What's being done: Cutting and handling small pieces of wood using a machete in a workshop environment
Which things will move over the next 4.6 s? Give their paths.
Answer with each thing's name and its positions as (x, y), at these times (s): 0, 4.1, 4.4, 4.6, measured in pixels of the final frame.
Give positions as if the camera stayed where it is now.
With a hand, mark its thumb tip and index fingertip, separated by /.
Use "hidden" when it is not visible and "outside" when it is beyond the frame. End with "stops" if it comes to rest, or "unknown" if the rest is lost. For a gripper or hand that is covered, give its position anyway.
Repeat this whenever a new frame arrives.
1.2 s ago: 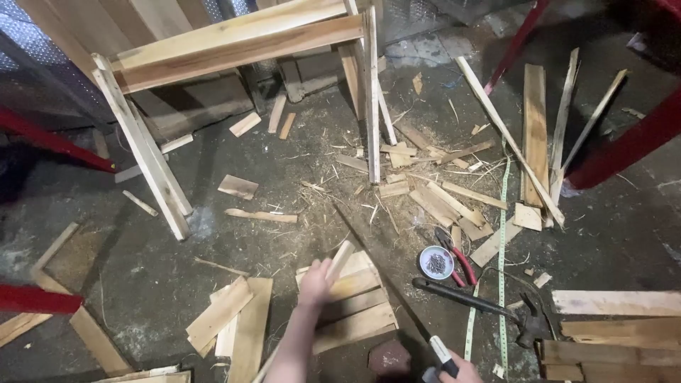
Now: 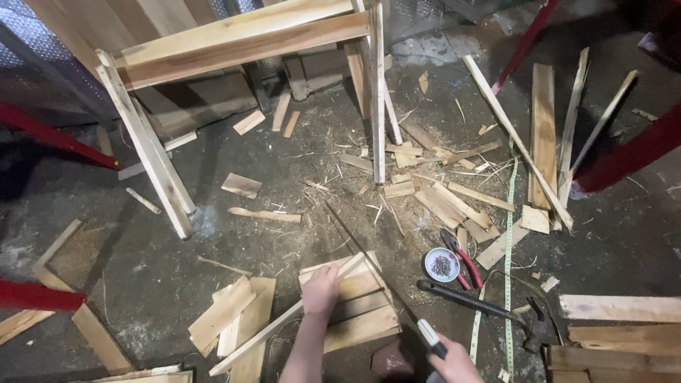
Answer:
hand saw: (388, 289) hidden (371, 289) (398, 296)

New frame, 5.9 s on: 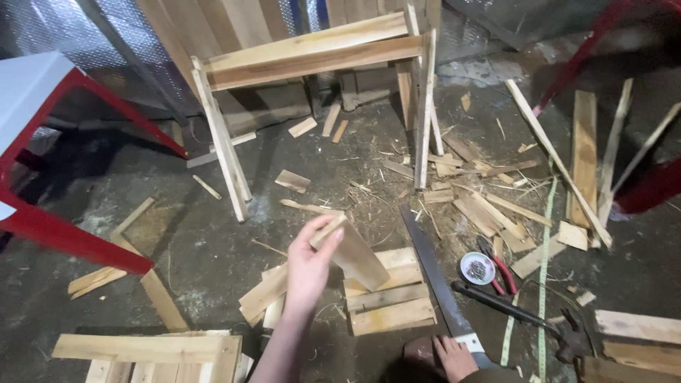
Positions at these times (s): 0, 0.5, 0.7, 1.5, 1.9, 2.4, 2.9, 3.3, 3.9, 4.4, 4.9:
short wooden plank: (354, 253) (363, 263) (371, 266) (373, 263) (379, 267) (378, 273) (376, 287) (379, 268) (373, 274) (373, 270) (353, 248)
reddish sandpaper piece: (421, 350) (438, 250) (390, 218) (419, 209) (416, 212) (384, 234) (372, 229) (392, 217) (396, 212) (425, 191) (367, 245)
left hand: (340, 232)/(340, 215) (372, 250)/(371, 226) (378, 256)/(378, 235) (390, 262)/(387, 239) (393, 260)/(390, 237) (386, 266)/(388, 251) (380, 265)/(363, 231) (385, 266)/(390, 238) (379, 264)/(377, 250) (375, 262)/(367, 242) (394, 282)/(335, 217)
right hand: (442, 357)/(435, 336) (444, 263)/(448, 239) (412, 243)/(393, 234) (445, 217)/(429, 210) (423, 223)/(411, 210) (404, 254)/(389, 236) (370, 258)/(355, 244) (379, 242)/(367, 233) (408, 240)/(386, 222) (449, 221)/(432, 192) (383, 272)/(363, 249)

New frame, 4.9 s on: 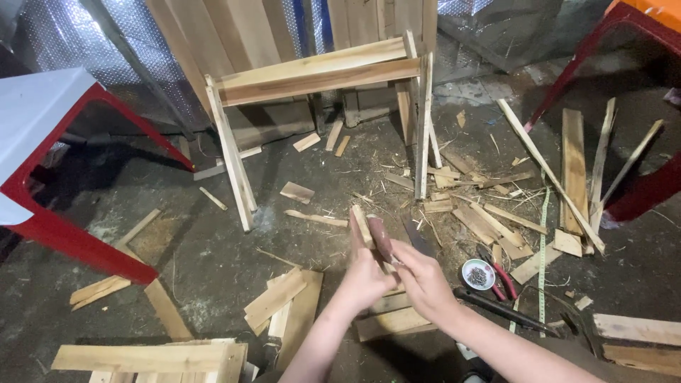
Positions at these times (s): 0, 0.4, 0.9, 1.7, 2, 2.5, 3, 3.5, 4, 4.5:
short wooden plank: (368, 240) (389, 288) (370, 252) (381, 264) (378, 254) (360, 257) (360, 261) (354, 253) (355, 257) (383, 274)
reddish sandpaper piece: (381, 238) (370, 248) (394, 246) (402, 278) (397, 239) (370, 250) (374, 254) (363, 259) (364, 265) (405, 273)
left hand: (407, 273)/(351, 212) (384, 259)/(380, 238) (378, 262)/(373, 260) (380, 261)/(371, 229) (379, 257)/(377, 240) (355, 230)/(357, 206) (351, 234)/(363, 220) (355, 232)/(358, 226) (361, 232)/(357, 225) (397, 247)/(382, 233)
right hand: (396, 263)/(378, 241) (388, 258)/(367, 255) (408, 269)/(390, 254) (411, 276)/(399, 263) (399, 264)/(388, 248) (378, 268)/(365, 243) (382, 263)/(363, 241) (371, 280)/(358, 243) (368, 280)/(360, 247) (401, 291)/(392, 265)

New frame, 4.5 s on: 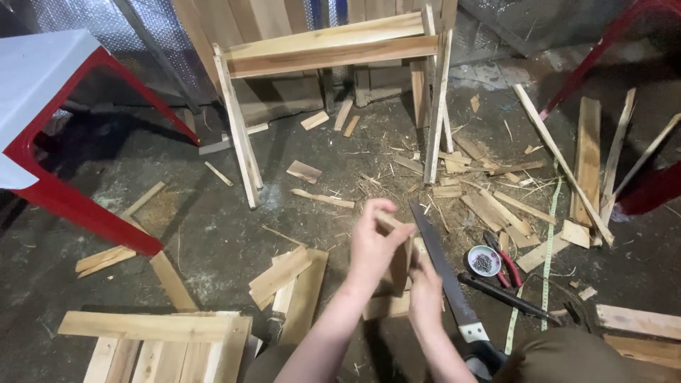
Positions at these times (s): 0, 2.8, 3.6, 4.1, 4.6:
short wooden plank: (397, 253) (388, 257) (389, 258) (378, 251) (363, 246)
reddish sandpaper piece: (416, 253) (416, 283) stops
curved machete: hidden hidden hidden (579, 161) (477, 155)
left hand: (412, 226)/(397, 211) (372, 213)/(363, 199) (378, 214)/(365, 199) (381, 217)/(369, 215) (334, 203)/(340, 209)

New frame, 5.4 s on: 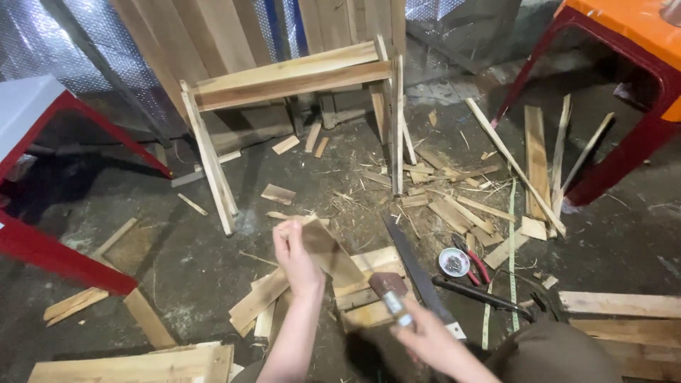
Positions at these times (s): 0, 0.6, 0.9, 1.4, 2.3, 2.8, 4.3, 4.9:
reddish sandpaper piece: (388, 283) (388, 283) (388, 284) (386, 361) hidden hidden hidden hidden
curved machete: (385, 292) (376, 298) (383, 304) (383, 304) (364, 286) (360, 273) (373, 287) (379, 294)
left hand: (294, 223)/(302, 231) (282, 217)/(288, 226) (282, 213)/(291, 221) (286, 219)/(291, 232) (288, 229)/(291, 234) (291, 222)/(295, 227) (273, 224)/(281, 231) (275, 218)/(263, 223)
right hand: (393, 331)/(389, 300) (395, 332)/(412, 334) (388, 291)/(403, 281) (412, 313)/(412, 320) (378, 321)/(385, 335) (374, 304)/(381, 321) (391, 326)/(384, 296) (396, 326)/(391, 309)

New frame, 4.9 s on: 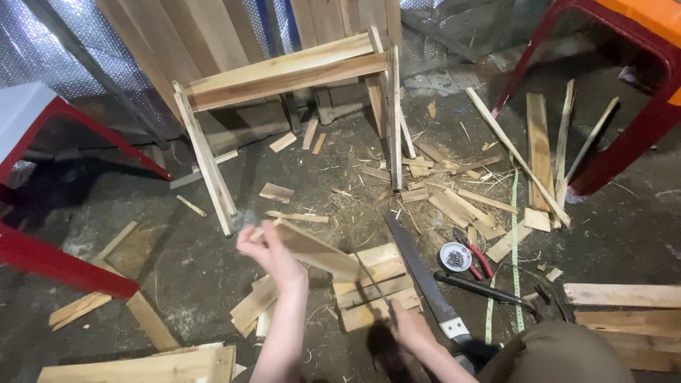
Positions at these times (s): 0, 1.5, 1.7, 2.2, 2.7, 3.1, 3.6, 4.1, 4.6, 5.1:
short wooden plank: (313, 252) (345, 239) (340, 241) (340, 243) (335, 240) (331, 238) (341, 240) (336, 238) (331, 249) (329, 249)
curved machete: (379, 292) (368, 271) (384, 278) (372, 274) (374, 276) (381, 274) (375, 261) (371, 260) (366, 276) (361, 294)
left hand: (266, 222)/(254, 227) (322, 229)/(324, 219) (320, 230)/(322, 220) (320, 232)/(320, 225) (314, 229)/(312, 221) (313, 228)/(313, 218) (330, 233)/(328, 225) (324, 230)/(321, 222) (314, 226)/(311, 205) (316, 217)/(293, 207)
right hand: (397, 325)/(391, 307) (389, 325)/(380, 288) (396, 316)/(389, 283) (387, 320)/(379, 294) (389, 318)/(386, 284) (392, 315)/(391, 282) (388, 308)/(394, 313) (381, 301)/(383, 305) (377, 315)/(380, 315) (371, 327)/(373, 320)

